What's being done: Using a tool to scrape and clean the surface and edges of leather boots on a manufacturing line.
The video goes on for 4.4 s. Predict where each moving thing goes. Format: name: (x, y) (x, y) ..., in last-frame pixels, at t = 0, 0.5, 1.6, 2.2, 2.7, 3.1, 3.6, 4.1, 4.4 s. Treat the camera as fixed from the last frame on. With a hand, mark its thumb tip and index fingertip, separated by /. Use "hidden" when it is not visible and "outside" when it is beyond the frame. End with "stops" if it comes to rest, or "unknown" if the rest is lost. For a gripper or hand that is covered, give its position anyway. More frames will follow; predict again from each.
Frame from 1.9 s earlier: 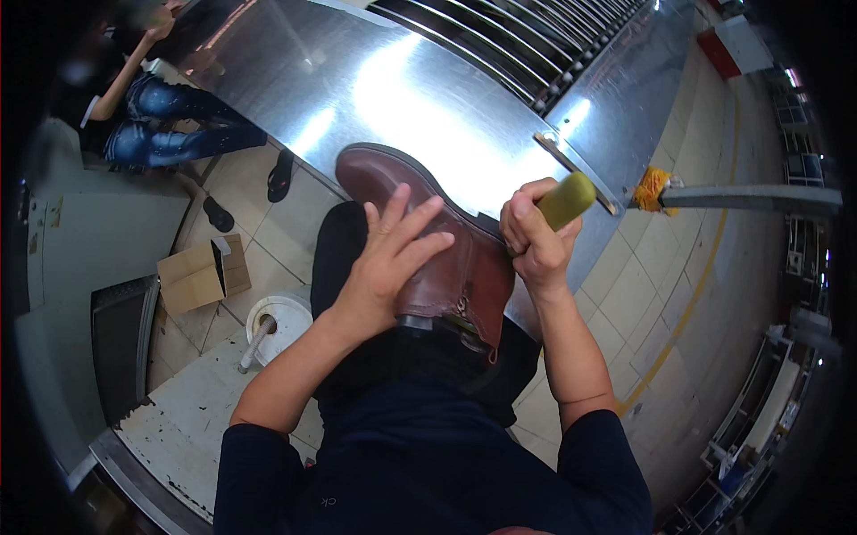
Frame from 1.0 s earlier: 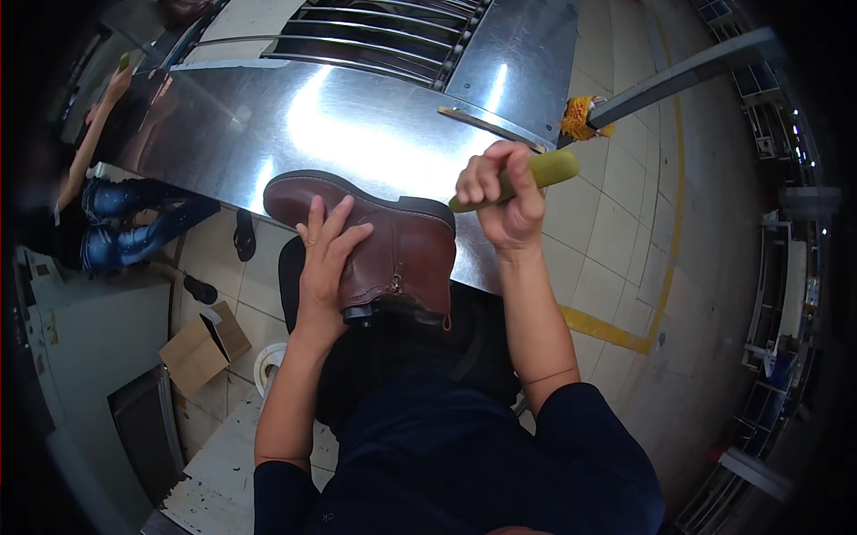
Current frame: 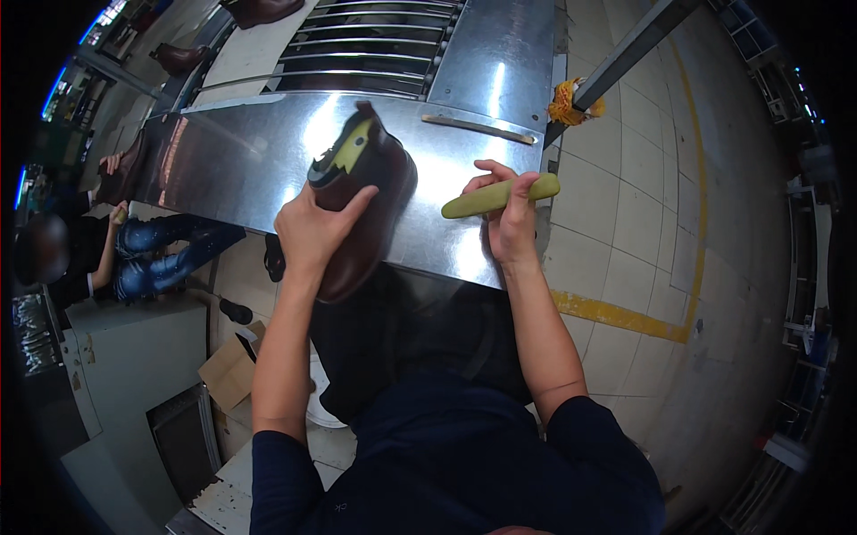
brown leather ankle boot: (364, 198) (357, 210) (361, 207) (373, 206) (373, 209) (366, 203) (343, 183) (353, 195) (329, 202)
yellow-green scraping tool: (501, 197) (426, 145) (417, 149) (463, 320) (501, 294) (486, 216) (454, 172) (487, 194) (487, 194)
left hand: (373, 197)/(337, 184) (331, 200)/(335, 185) (345, 198)/(350, 189) (365, 193)/(350, 183) (361, 196)/(348, 188) (348, 191)/(349, 187) (300, 198)/(318, 152) (374, 247)/(334, 196) (371, 237)/(323, 217)
right hand: (531, 171)/(477, 167) (406, 132)/(404, 117) (386, 142)/(386, 138) (438, 306)/(437, 306) (480, 280)/(479, 284) (473, 209)/(484, 193) (432, 191)/(451, 174) (419, 190)/(414, 170) (397, 224)/(389, 205)

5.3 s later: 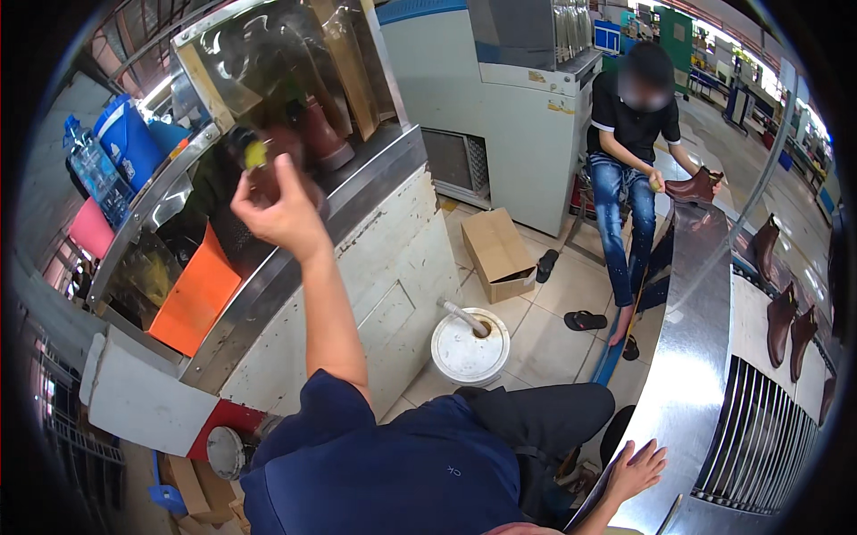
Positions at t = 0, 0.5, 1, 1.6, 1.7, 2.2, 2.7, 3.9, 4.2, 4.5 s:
brown leather ankle boot: (279, 167) (279, 142) (287, 128) stops
yellow-green scraping tool: (613, 533) (613, 533) (613, 533) (613, 533) (613, 533) (637, 510) (665, 515) (675, 519) stops
left hand: (288, 156)/(257, 171) (297, 125)/(261, 134) (308, 130)/(257, 124) (590, 329)/(601, 313) (614, 397)/(630, 389) (645, 459)/(660, 453) (646, 457)/(657, 452) outside outside (459, 505)/outside
right hand: (633, 445)/(656, 442) (634, 445)/(656, 444) (628, 455)/(651, 454) (630, 460)/(648, 463) (625, 493)/(640, 499) (628, 525)/(648, 516) (648, 522)/(662, 525) (644, 515)/(650, 517) stops

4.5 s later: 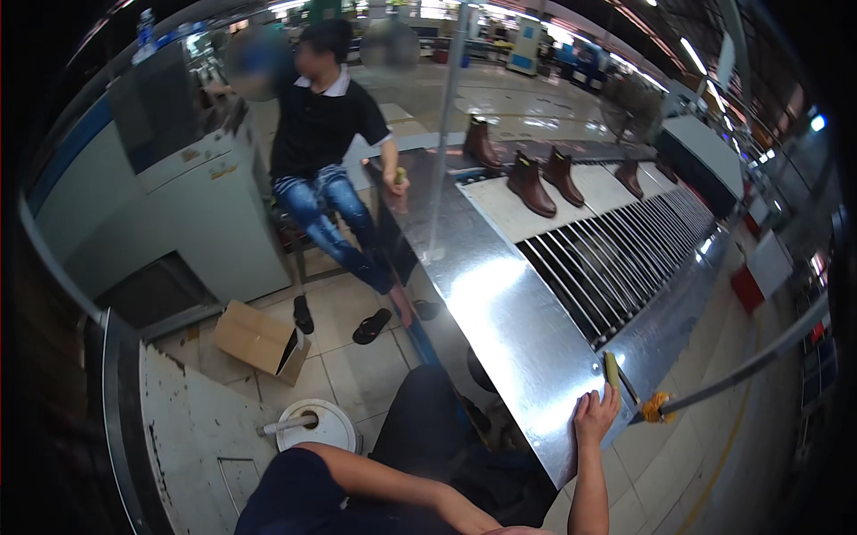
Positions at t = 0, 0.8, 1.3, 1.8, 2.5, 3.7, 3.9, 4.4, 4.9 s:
pink plastic cup with ears: hidden hidden hidden hidden hidden hidden hidden (271, 282) (427, 327)
left hand: outside (395, 494)/(435, 498) (423, 497)/(436, 496) (439, 442)/(443, 425) unknown
right hand: (590, 398)/(595, 396) (594, 399)/(602, 390) (594, 399)/(601, 392) (552, 333)/(547, 329) (548, 332)/(539, 338) (543, 331)/(535, 330) (544, 333)/(536, 330) stops

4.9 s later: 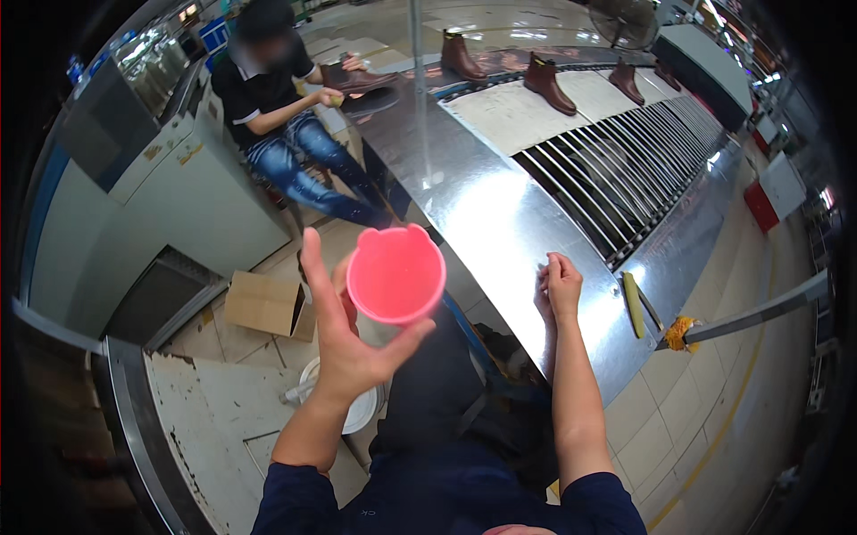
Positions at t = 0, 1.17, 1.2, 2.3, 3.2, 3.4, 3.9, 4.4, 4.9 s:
pink plastic cup with ears: (396, 276) (557, 345) (559, 339) (509, 276) (521, 279) (522, 283) (539, 291) (554, 299) (567, 310)
left hand: (427, 324)/(303, 233) (547, 407)/(503, 278) (548, 399)/(502, 271) (524, 314)/(454, 219) (533, 321)/(467, 228) (541, 324)/(478, 230) (554, 331)/(502, 241) (558, 336)/(535, 262) (556, 335)/(551, 278)
right hand: (550, 257)/(544, 255) (542, 257)/(537, 257) (544, 258)/(539, 258) (545, 254)/(540, 252) (522, 347)/(549, 285) (506, 350)/(552, 281) (522, 331)/(572, 279) (531, 338)/(577, 287) (538, 348)/(579, 299)

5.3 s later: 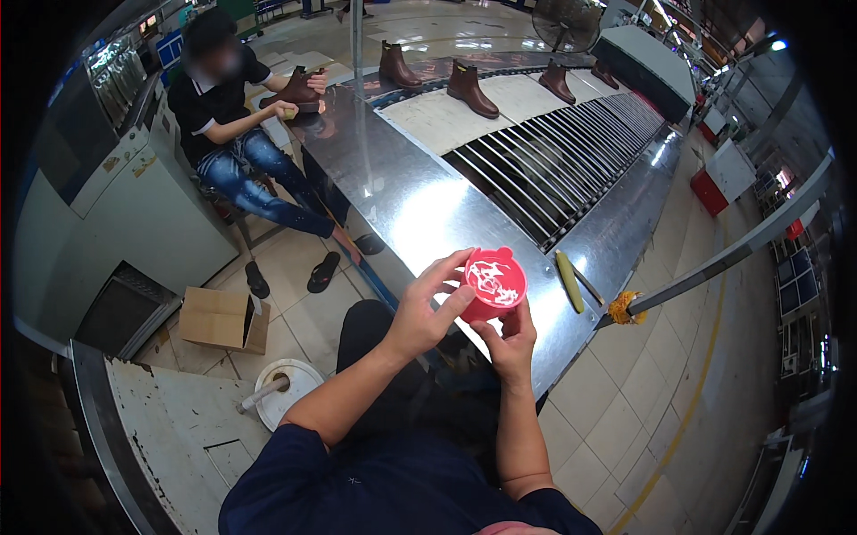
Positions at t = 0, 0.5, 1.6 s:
pink plastic cup with ears: (493, 284) (493, 287) (502, 363)
left hand: (473, 293)/(472, 251) (486, 319)/(474, 253) (491, 415)/(499, 305)
right hand: (470, 321)/(502, 281) (474, 325)/(505, 281) (509, 306)/(526, 290)

